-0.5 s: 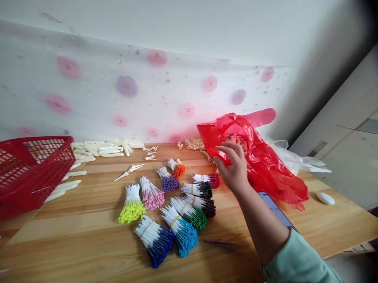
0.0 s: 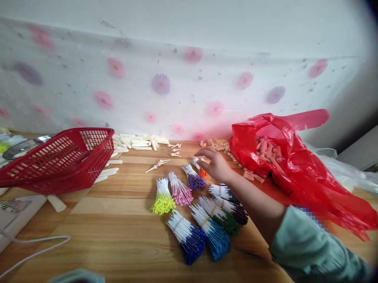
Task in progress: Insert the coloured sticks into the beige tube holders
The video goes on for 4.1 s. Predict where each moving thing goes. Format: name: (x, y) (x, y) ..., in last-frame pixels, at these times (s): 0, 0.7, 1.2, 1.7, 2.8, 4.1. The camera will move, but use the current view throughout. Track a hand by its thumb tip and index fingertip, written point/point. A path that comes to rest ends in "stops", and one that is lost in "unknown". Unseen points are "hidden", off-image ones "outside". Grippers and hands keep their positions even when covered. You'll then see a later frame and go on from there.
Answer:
beige slotted tube holder: hidden hidden (172, 170) (216, 190) (230, 212) (226, 204)
right hand: (198, 160)/(195, 157) (150, 153)/(152, 148) (222, 164)/(217, 163) (241, 176)/(242, 170) (249, 185)/(225, 173) (256, 193)/(230, 172)

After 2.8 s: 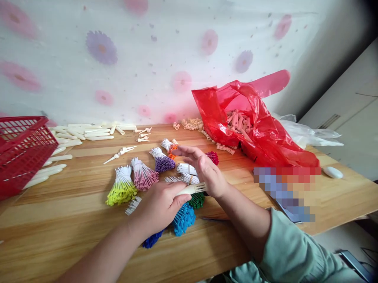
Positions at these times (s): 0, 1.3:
beige slotted tube holder: (191, 189) (185, 182)
left hand: (187, 193)/(182, 202) (187, 186)/(188, 189)

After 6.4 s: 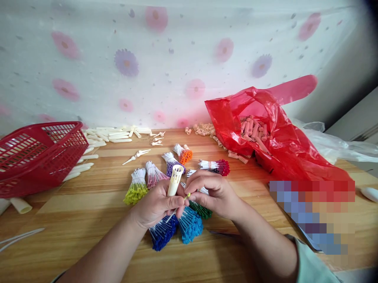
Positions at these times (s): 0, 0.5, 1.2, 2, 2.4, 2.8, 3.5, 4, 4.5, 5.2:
beige slotted tube holder: (175, 181) (183, 196) (184, 198) (186, 192) (183, 191) (185, 190) (184, 185) (183, 181) (139, 153) (152, 157)
yellow-tipped stick: (180, 205) (228, 201) (216, 200) (208, 192) (189, 192) hidden hidden hidden hidden hidden
left hand: (186, 199)/(186, 206) (192, 204)/(189, 198) (192, 205)/(190, 199) (183, 198)/(188, 186) (187, 202)/(185, 187) (187, 198)/(184, 182) (187, 189)/(178, 182) (185, 185)/(174, 184) (145, 159)/(144, 161) (151, 165)/(152, 166)
right hand: (189, 199)/(186, 199) (240, 209)/(245, 212) (230, 205)/(226, 213) (220, 199)/(218, 201) (204, 198)/(194, 195) (200, 190)/(200, 194) (195, 181)/(197, 185) (195, 179)/(196, 182) (173, 180)/(170, 183) (160, 174)/(166, 172)

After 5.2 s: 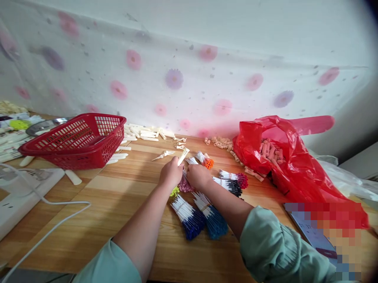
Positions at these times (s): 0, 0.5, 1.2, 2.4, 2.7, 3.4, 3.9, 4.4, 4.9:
beige slotted tube holder: (182, 157) (182, 157) (207, 176) (211, 193) (213, 196) (219, 185) (218, 182) (185, 156) (205, 186)
pink-tipped stick: hidden hidden (216, 184) (242, 190) (253, 192) (229, 184) hidden hidden hidden
left hand: (181, 164)/(181, 165) (181, 164)/(180, 165) (213, 185)/(209, 187) (219, 191)/(217, 195) (221, 193)/(218, 198) (222, 188)/(214, 183) (219, 184)/(208, 180) (193, 162)/(188, 165) (198, 183)/(204, 178)
right hand: (186, 174)/(190, 173) (187, 172)/(189, 172) (220, 183)/(220, 185) unknown

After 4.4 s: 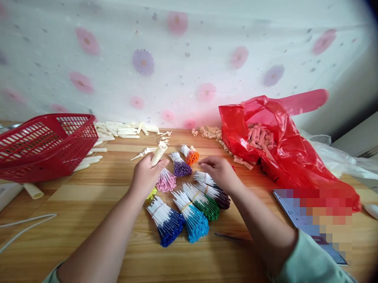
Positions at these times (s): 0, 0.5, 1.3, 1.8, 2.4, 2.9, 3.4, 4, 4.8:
beige slotted tube holder: (159, 154) (187, 184) (189, 192) (175, 180) (185, 192) (190, 191) (193, 179) (194, 178) (187, 178)
purple-tipped stick: hidden hidden hidden (196, 185) (233, 200) (207, 188) hidden hidden hidden
left hand: (168, 161)/(165, 164) (179, 181)/(187, 175) (190, 187)/(194, 191) (194, 184)/(194, 189) (193, 183)/(194, 188) (195, 186)/(194, 184) (194, 181)/(191, 176) (193, 179)/(187, 174) (178, 176)/(180, 179)
right hand: (201, 165)/(197, 168) (183, 165)/(187, 162) (205, 187)/(203, 189) (203, 180)/(200, 182) (240, 209)/(242, 209) (215, 195)/(212, 192) (211, 180)/(207, 183) (207, 176)/(208, 180) (192, 151)/(195, 150)

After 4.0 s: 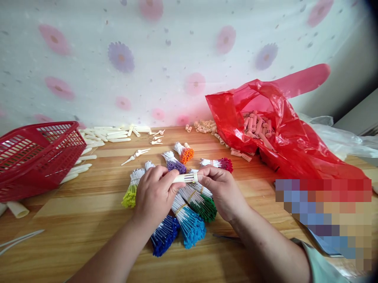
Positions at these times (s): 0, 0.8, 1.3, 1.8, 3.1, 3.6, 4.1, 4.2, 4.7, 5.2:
beige slotted tube holder: (185, 178) (179, 179) (181, 181) (196, 181) (162, 177) (161, 176) (163, 174) (162, 174) (172, 192) (180, 200)
orange-tipped stick: hidden hidden hidden hidden (181, 181) (179, 186) (182, 186) (181, 187) (197, 199) (219, 201)
left hand: (183, 180)/(178, 176) (170, 178)/(173, 180) (171, 179)/(173, 183) (183, 178)/(192, 173) (179, 183)/(178, 186) (183, 185)/(180, 191) (182, 186)/(183, 192) (182, 187)/(183, 194) (188, 194)/(185, 198) (187, 196)/(187, 194)
right hand: (196, 177)/(198, 180) (185, 148)/(188, 148) (186, 151)/(189, 148) unknown

